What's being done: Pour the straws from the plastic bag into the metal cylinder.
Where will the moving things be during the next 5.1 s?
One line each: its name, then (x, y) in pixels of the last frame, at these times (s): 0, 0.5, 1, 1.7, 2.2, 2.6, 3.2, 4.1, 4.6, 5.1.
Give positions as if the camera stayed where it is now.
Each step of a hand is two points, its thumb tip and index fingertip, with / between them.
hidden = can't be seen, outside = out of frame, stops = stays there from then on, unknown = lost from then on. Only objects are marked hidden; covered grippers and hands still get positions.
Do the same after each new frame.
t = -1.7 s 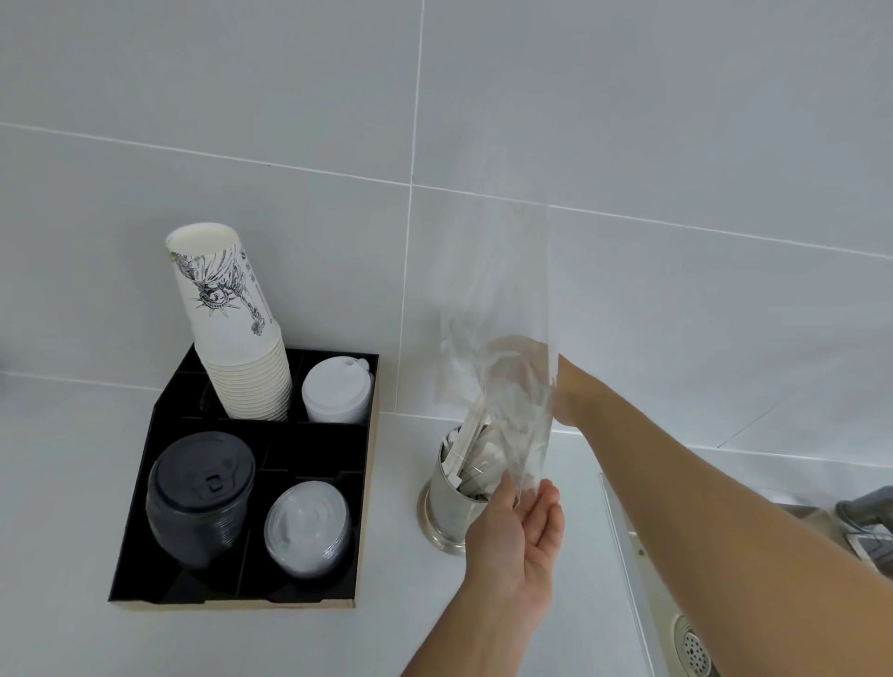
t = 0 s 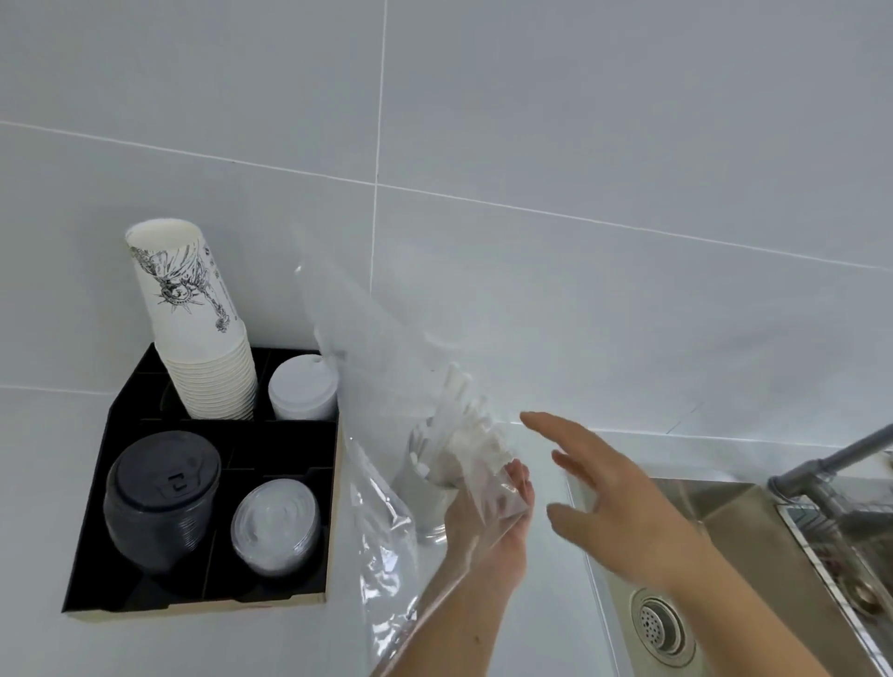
clear plastic bag: (398, 447) (381, 480) (534, 446) (649, 306) (673, 293) (690, 297) (745, 290) (874, 318) outside (852, 586)
right hand: (553, 503)/(518, 415) (507, 532)/(490, 486) (571, 458)/(576, 462) (688, 408)/(673, 411) (720, 416)/(700, 424) (724, 413)/(715, 429) (802, 390)/(786, 403) outside outside outside

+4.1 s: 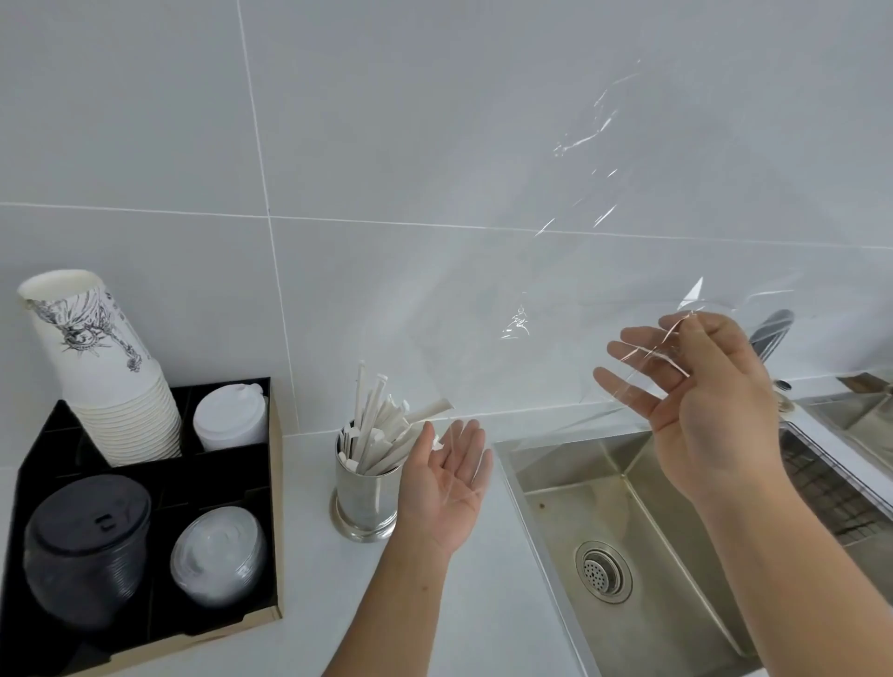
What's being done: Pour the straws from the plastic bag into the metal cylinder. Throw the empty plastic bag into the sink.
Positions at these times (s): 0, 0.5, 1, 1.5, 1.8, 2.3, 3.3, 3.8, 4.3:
clear plastic bag: (628, 265) (712, 329) (681, 469) (650, 630) outside outside outside outside outside
left hand: (441, 423)/(468, 426) (488, 445)/(492, 445) (517, 484)/(528, 486) (499, 614)/(506, 616) outside outside outside outside outside
right hand: (681, 327)/(665, 329) (803, 397)/(795, 398) (854, 535)/(838, 516) (815, 634)/(797, 620) (736, 669)/(738, 653) outside outside outside outside

